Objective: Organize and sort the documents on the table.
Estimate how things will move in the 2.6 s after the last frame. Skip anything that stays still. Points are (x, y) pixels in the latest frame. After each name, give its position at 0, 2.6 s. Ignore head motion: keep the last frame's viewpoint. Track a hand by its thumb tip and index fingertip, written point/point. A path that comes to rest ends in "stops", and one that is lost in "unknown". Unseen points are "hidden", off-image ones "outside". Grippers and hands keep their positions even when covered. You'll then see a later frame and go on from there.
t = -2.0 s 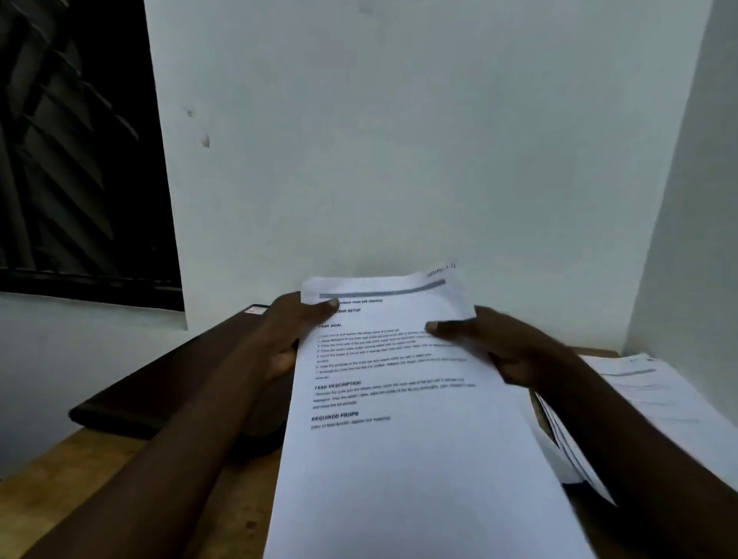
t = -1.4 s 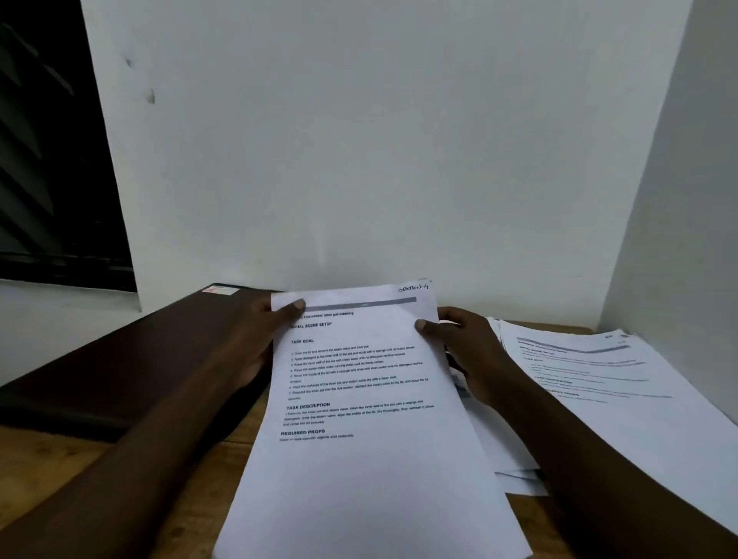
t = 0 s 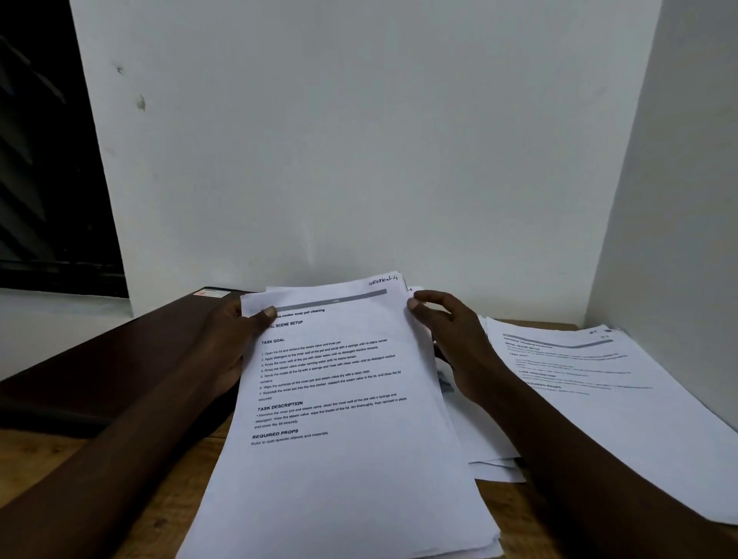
stack of printed text pages: (337, 413) (172, 238)
left hand: (276, 313)/(285, 303) (119, 294)/(203, 285)
right hand: (404, 299)/(407, 296) (274, 345)/(272, 351)

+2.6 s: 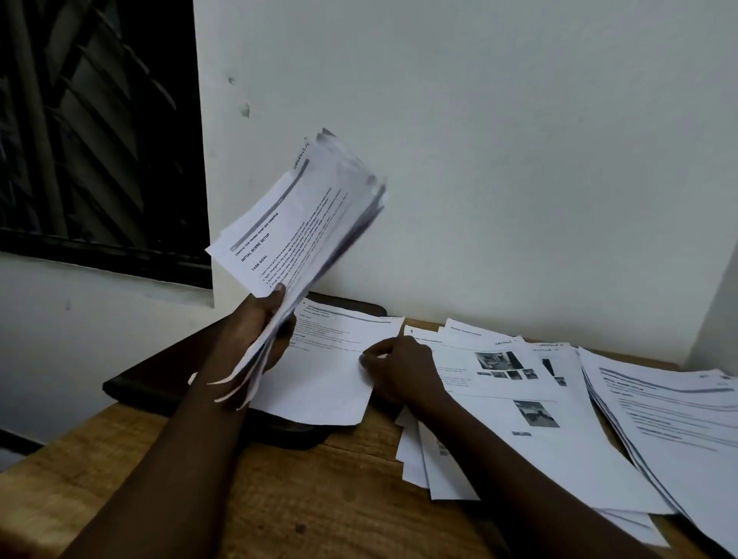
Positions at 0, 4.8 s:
left hand: (265, 304)/(304, 291) (267, 276)/(290, 303)
right hand: (371, 358)/(366, 362) (374, 347)/(396, 340)

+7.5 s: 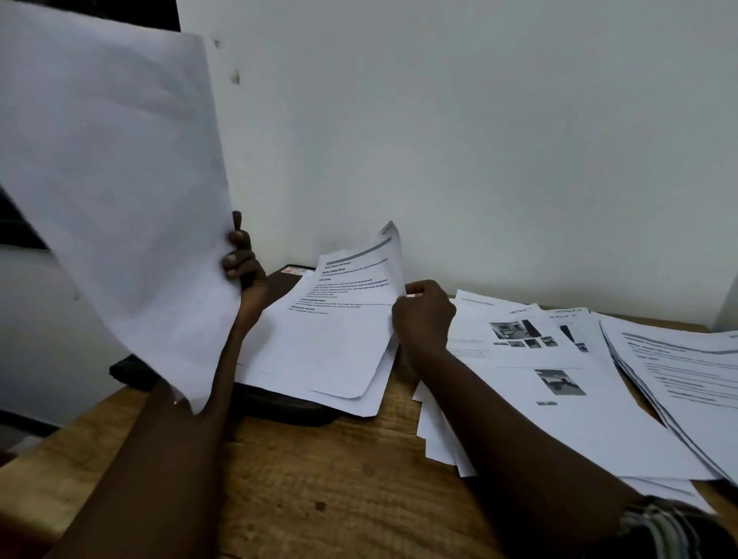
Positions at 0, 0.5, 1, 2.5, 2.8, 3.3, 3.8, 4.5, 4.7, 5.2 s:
stack of printed text pages: hidden hidden (358, 317) (272, 247) (297, 282) (320, 339) (324, 343) (316, 265) (309, 171) (303, 200)
loose printed text sheets: (329, 328) (328, 342) (202, 347) (323, 344) (346, 385) (346, 385) hidden hidden hidden hidden
right hand: (412, 301)/(409, 288) (394, 316)/(400, 303) (450, 239)/(420, 275) (382, 319)/(395, 306) (403, 314)/(415, 285) (421, 314)/(422, 301) (388, 329)/(409, 330) (362, 260)/(367, 236) (353, 204)/(369, 171) (354, 166)/(359, 151)

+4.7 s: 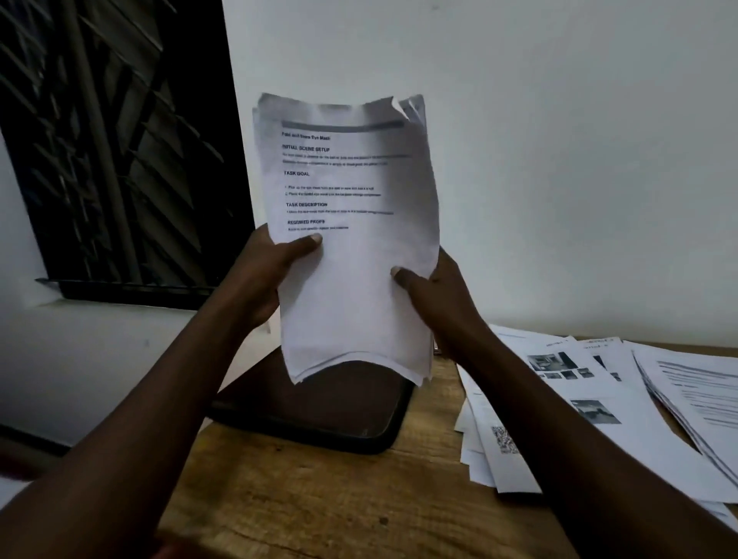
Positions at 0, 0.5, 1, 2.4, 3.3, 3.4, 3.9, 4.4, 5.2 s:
stack of printed text pages: (352, 236) (346, 262) (344, 320) (326, 402) stops
stack of pages with photos and QR codes: (582, 415) (582, 415) (582, 415) (582, 415) (581, 428) (590, 429) (595, 375) (687, 268) (631, 303)
left hand: (319, 240)/(321, 219) (311, 239)/(308, 217) (312, 298)/(317, 284) (447, 330)/(434, 314) (497, 353)/(496, 346) (502, 364)/(499, 358) (507, 330)/(502, 317) (519, 264)/(521, 244) (534, 309)/(515, 286)
right hand: (392, 267)/(403, 237) (391, 239)/(395, 227) (402, 303)/(398, 298) (572, 347)/(575, 338) (611, 393)/(619, 369) (612, 395)/(622, 369) (601, 349)/(585, 349) (672, 256)/(675, 248) (607, 305)/(608, 295)

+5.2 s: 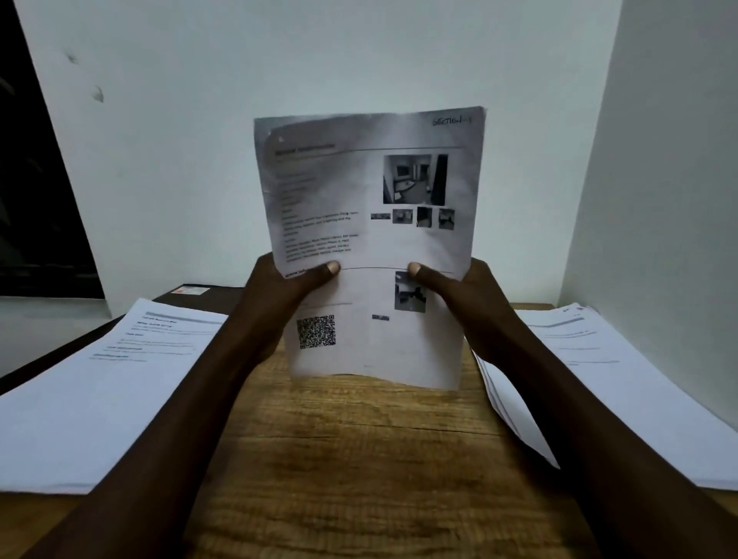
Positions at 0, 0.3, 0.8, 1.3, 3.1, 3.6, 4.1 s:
stack of pages with photos and QR codes: (371, 251) (363, 262) (329, 338) (313, 339) (309, 368) (266, 326) (266, 351)
single sheet with room photos and QR code: hidden hidden hidden hidden (418, 372) (411, 378) (405, 383)
left hand: (343, 269)/(332, 247) (318, 262)/(322, 246) (288, 278)/(304, 277) (271, 279)/(279, 270) (250, 315)/(261, 299) (193, 293)/(197, 291) (227, 301)/(228, 304)
right hand: (410, 263)/(413, 253) (408, 256)/(405, 255) (384, 290)/(379, 286) (393, 305)/(381, 292) (393, 307)/(403, 297) unknown

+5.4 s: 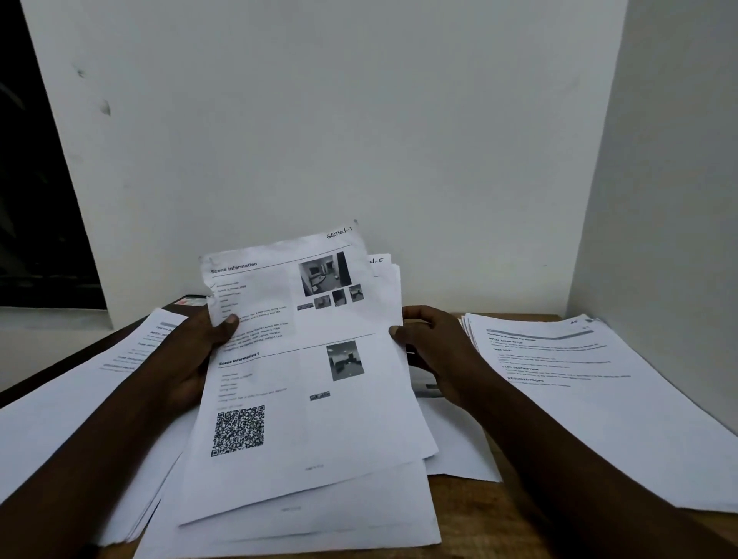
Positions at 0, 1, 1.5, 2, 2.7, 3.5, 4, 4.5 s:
stack of pages with photos and QR codes: (306, 380) (316, 387) (274, 351) (237, 321) (264, 342) (304, 360) stops
single sheet with room photos and QR code: hidden (408, 300) (442, 315) (386, 397) (401, 407) (466, 445) stops
left hand: (242, 320)/(258, 303) (266, 332)/(281, 313) (227, 317)/(234, 300) (208, 301)/(225, 310) (224, 311)/(238, 300) (245, 325)/(253, 306) (237, 322)/(246, 304) (239, 321)/(250, 302)
right hand: (392, 333)/(388, 319) (404, 314)/(406, 301) (492, 301)/(492, 308) (441, 338)/(436, 333) (434, 327)/(433, 322) (377, 312)/(416, 327) (398, 313)/(405, 292) (378, 314)/(381, 325)

